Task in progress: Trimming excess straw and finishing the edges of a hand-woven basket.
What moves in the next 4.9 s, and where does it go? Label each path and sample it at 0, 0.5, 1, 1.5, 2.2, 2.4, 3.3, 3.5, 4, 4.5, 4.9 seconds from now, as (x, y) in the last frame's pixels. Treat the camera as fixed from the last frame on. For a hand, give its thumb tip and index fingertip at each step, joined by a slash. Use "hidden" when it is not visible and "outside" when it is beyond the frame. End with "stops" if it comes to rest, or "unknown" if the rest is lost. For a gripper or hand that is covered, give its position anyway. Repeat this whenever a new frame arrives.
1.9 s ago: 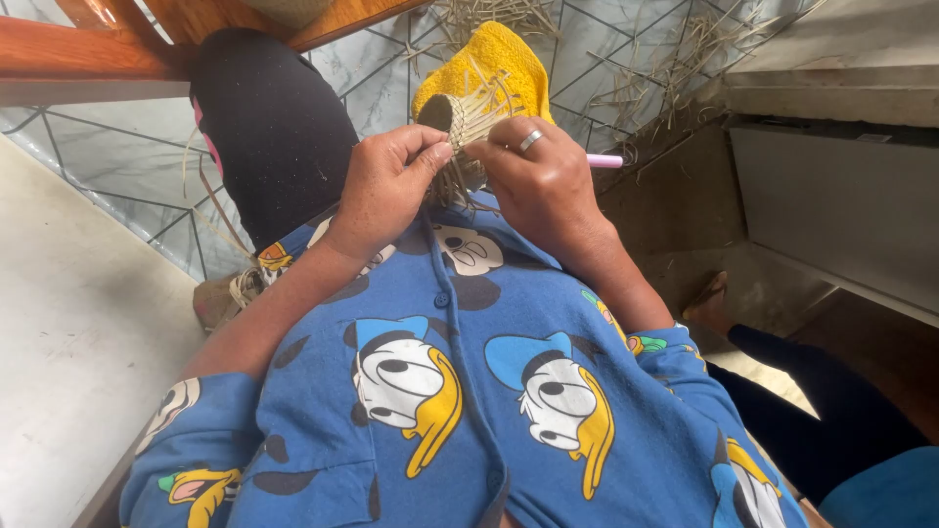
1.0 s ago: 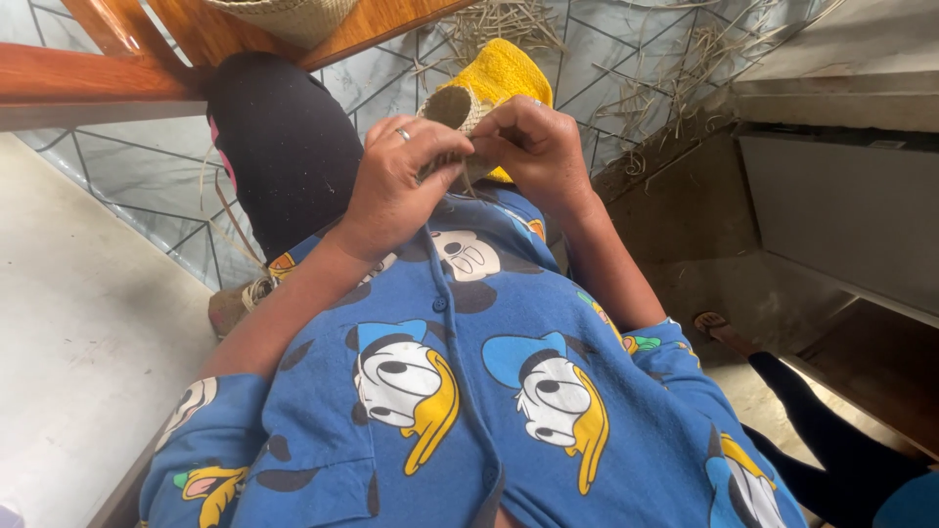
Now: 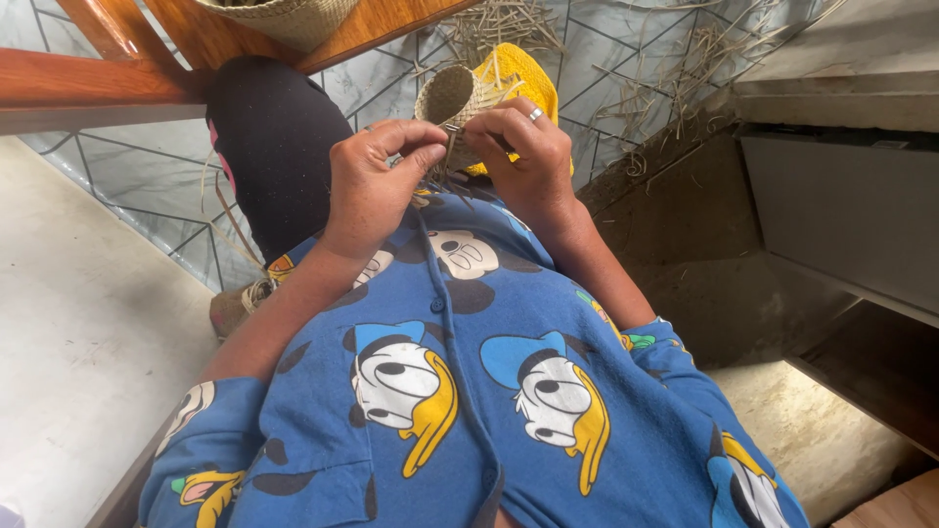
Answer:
small woven straw basket: (453, 114) (454, 119) (458, 131) (461, 141) (461, 145) (465, 142) (454, 146) (460, 151) (456, 135) (451, 130) (446, 125)
pink-handled craft tool: hidden hidden hidden (596, 188) hidden hidden (581, 155) (565, 149) hidden hidden hidden
left hand: (441, 146)/(445, 138) (435, 147)/(419, 121) (431, 125)/(421, 114) (422, 153)/(439, 139) (438, 152)/(439, 145) (440, 147)/(445, 144) (436, 146)/(446, 144) (441, 154)/(449, 153) (451, 175)/(459, 138) (430, 173)/(464, 154) (441, 166)/(460, 157)
right hand: (471, 126)/(474, 133) (467, 142)/(464, 136) (468, 152)/(464, 145) (512, 143)/(486, 135) (538, 145)/(510, 132) (557, 138)/(532, 138) (475, 161)/(462, 164) (467, 166)/(457, 169) (473, 150)/(471, 143) stops

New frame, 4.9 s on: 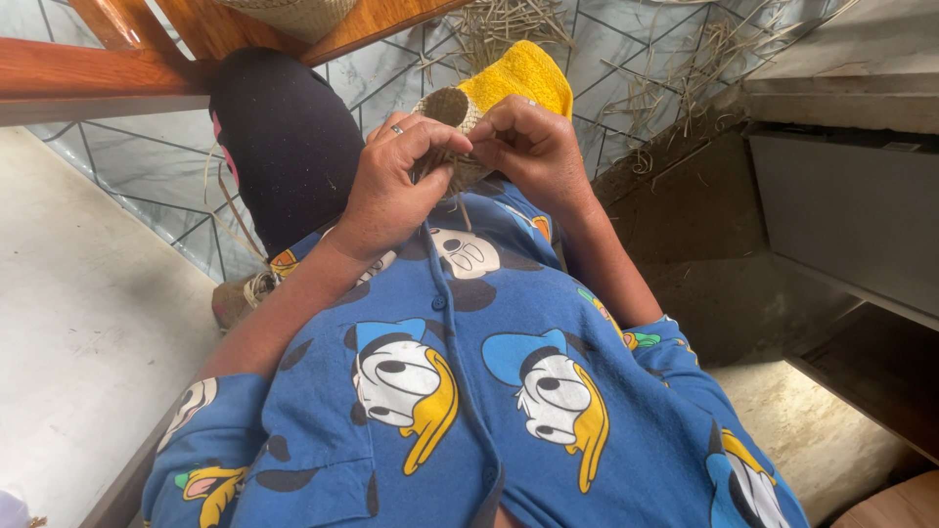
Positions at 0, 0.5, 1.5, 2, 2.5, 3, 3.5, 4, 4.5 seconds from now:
small woven straw basket: (452, 120) (445, 119) (446, 111) (453, 125) (454, 132) (451, 132) (442, 123) (444, 129) (447, 141)
pink-handled craft tool: hidden hidden hidden hidden (567, 173) (594, 176) (581, 151) (577, 150) (559, 149)
left hand: (446, 162)/(466, 153) (454, 156)/(441, 146) (417, 146)/(405, 109) (429, 145)/(418, 110) (432, 141)/(447, 137) (439, 154)/(439, 141) (433, 131)/(437, 129) (432, 130)/(437, 135) (437, 131)/(443, 137)
right hand: (472, 144)/(477, 142) (459, 134)/(464, 131) (456, 140)/(451, 139) (457, 145)/(456, 147) (481, 150)/(455, 148) (510, 145)/(478, 136) (481, 149)/(461, 151) (473, 147)/(453, 150) (459, 155)/(447, 154)

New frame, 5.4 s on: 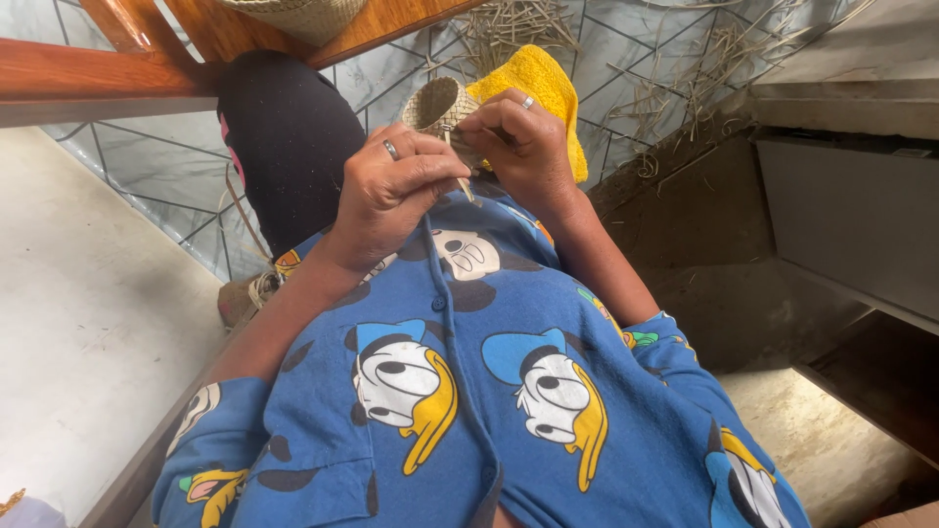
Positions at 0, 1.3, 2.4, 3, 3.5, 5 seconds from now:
small woven straw basket: (443, 117) (454, 114) (451, 124) (453, 126) (454, 134) (469, 134)
left hand: (462, 174)/(466, 175) (425, 144)/(435, 149) (425, 151)/(431, 156) (428, 148)/(432, 157) (433, 134)/(429, 127) (461, 163)/(460, 151)
right hand: (465, 126)/(467, 127) (467, 133)/(463, 135) (463, 147)/(462, 143) (465, 151)/(467, 145) (466, 153)/(468, 149) (478, 159)/(483, 158)

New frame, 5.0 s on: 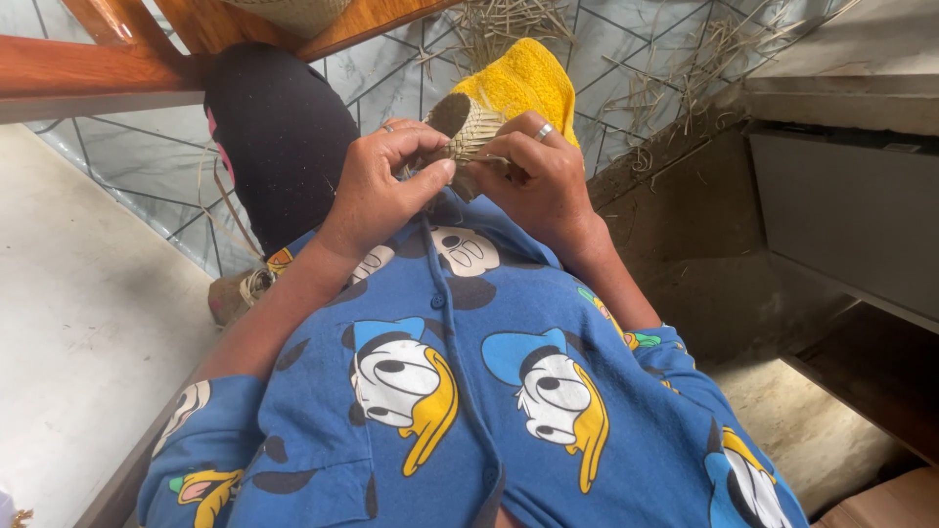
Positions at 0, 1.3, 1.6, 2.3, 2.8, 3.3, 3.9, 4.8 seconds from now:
small woven straw basket: (465, 132) (459, 138) (461, 141) (455, 130) (458, 126) (462, 133) (474, 141) (486, 108)
left hand: (457, 162)/(456, 150) (463, 189)/(460, 149) (461, 187)/(459, 150) (455, 156)/(456, 139) (445, 149)/(445, 141) (450, 167)/(454, 148) (451, 164)/(451, 144) (454, 102)/(463, 102)
right hand: (474, 157)/(480, 156) (469, 156)/(477, 155) (473, 154)/(482, 159) (473, 162)/(468, 158) (475, 161)/(479, 164) (469, 147)/(481, 149) (508, 151)/(515, 153) (508, 121)/(483, 111)

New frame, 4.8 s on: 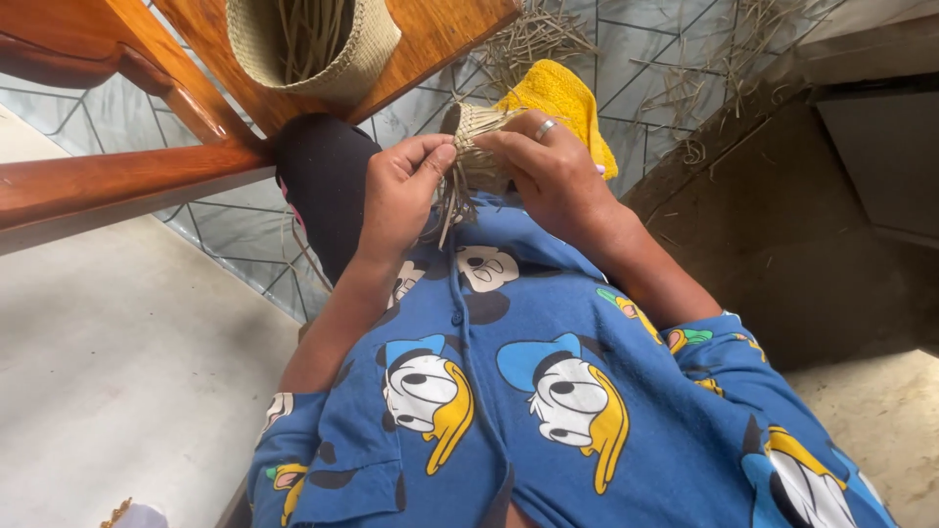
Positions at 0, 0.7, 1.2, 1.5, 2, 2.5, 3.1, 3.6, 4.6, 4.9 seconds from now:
small woven straw basket: (478, 141) (466, 150) (466, 150) (460, 128) (459, 127) (463, 122) (456, 125) (454, 131) (467, 144) (465, 138)
pink-handled craft tool: (600, 169) (603, 147) (580, 148) hidden hidden hidden (568, 155) (563, 154) (589, 169) (648, 158)
left hand: (449, 142)/(459, 140) (456, 158)/(462, 144) (462, 173)/(462, 143) (460, 176)/(458, 142) (489, 209)/(480, 202) (441, 175)/(440, 162) (434, 157)/(438, 154) (441, 167)/(439, 176) (449, 173)/(462, 158) (442, 166)/(445, 151)
right hand: (500, 148)/(476, 144) (484, 161)/(480, 168) (476, 165)/(473, 170) (482, 151)/(482, 154) (479, 133)/(479, 137) (484, 126)/(480, 133) (473, 143)/(469, 143) (469, 154)/(461, 157) (505, 161)/(470, 157) (570, 129)/(533, 112)

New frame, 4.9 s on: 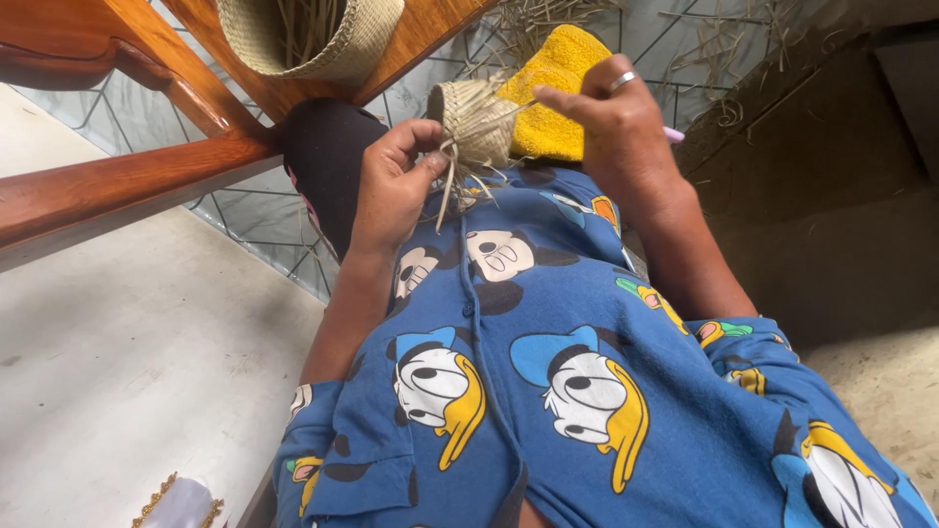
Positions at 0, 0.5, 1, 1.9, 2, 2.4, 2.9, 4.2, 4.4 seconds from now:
small woven straw basket: (471, 122) (460, 125) (455, 127) (458, 136) (459, 135) (447, 124) (459, 128) (473, 129) (475, 138)
pink-handled craft tool: (672, 133) (698, 142) hidden hidden hidden hidden hidden (675, 169) (638, 136)
left hand: (448, 153)/(450, 138) (450, 155)/(451, 153) (444, 162)/(442, 173) (464, 175)/(473, 176) (461, 176)/(469, 180) (452, 169)/(459, 168) (466, 170)/(460, 163) (465, 166)/(467, 150) (471, 166)/(468, 151)
right hand: (586, 105)/(544, 88) (598, 98)/(585, 78) (586, 112)/(566, 98) (482, 142)/(479, 151) (502, 123)/(489, 136) (497, 152)/(497, 138) (536, 89)/(545, 104) (553, 236)/(550, 246) (514, 157)/(509, 165)

